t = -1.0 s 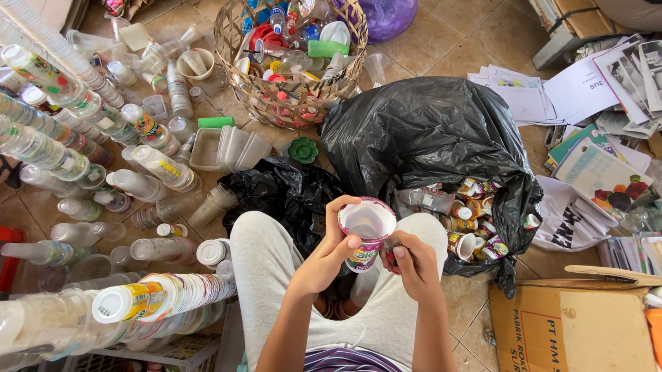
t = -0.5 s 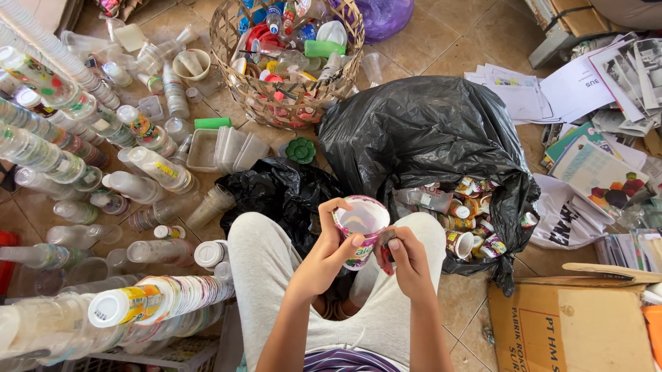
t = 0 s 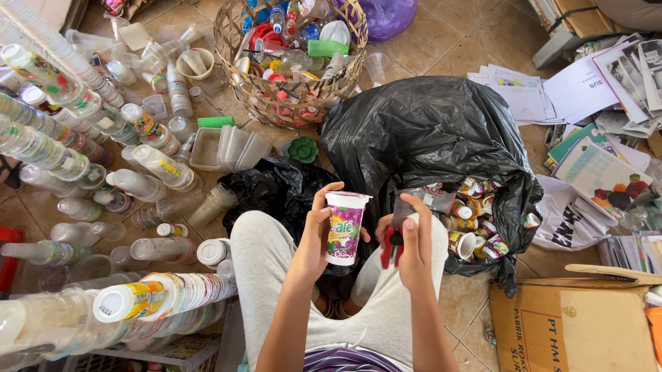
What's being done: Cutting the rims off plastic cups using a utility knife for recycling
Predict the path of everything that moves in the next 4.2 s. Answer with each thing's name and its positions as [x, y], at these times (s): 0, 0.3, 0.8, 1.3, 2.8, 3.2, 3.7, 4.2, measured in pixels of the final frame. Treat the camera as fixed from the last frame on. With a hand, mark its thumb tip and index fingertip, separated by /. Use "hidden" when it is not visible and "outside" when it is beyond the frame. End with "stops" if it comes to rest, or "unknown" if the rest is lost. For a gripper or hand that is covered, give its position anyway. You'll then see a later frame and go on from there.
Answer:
purple printed plastic cup: [344, 228] [357, 220] [345, 191] [320, 194] [272, 215] [282, 219] [283, 219] [312, 213]
red utility knife: [394, 234] [414, 201] [392, 209] [359, 232] [349, 227] [349, 225] [354, 225] [363, 225]
left hand: [328, 207]/[341, 186] [350, 210]/[345, 176] [331, 227]/[334, 173] [320, 210]/[310, 177] [290, 204]/[250, 198] [308, 213]/[267, 203] [305, 216]/[267, 203] [336, 214]/[301, 196]
right hand: [413, 218]/[404, 197] [386, 207]/[427, 159] [378, 186]/[408, 173] [336, 223]/[355, 194] [327, 232]/[328, 204] [321, 221]/[326, 199] [329, 224]/[332, 213] [346, 219]/[349, 212]

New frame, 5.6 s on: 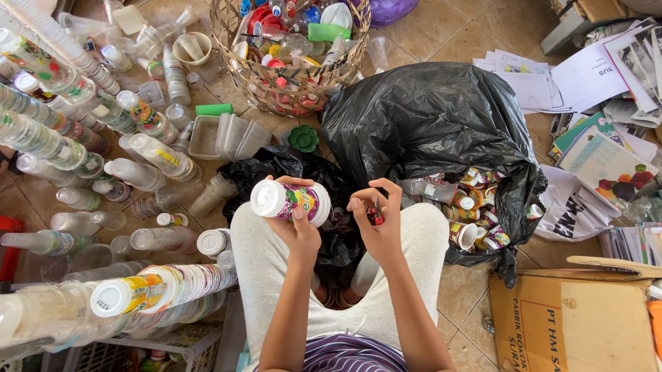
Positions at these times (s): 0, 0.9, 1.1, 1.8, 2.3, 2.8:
red utility knife: [376, 215] [365, 218] [370, 215] [370, 211] [366, 198] [357, 223]
left hand: [299, 207]/[269, 177] [316, 205]/[272, 186] [318, 208]/[277, 186] [321, 204]/[279, 184] [312, 214]/[277, 178] [308, 225]/[259, 191]
right hand: [355, 199]/[371, 182] [335, 212]/[354, 187] [340, 207]/[361, 183] [336, 208]/[356, 180] [335, 196]/[354, 176] [348, 214]/[338, 195]

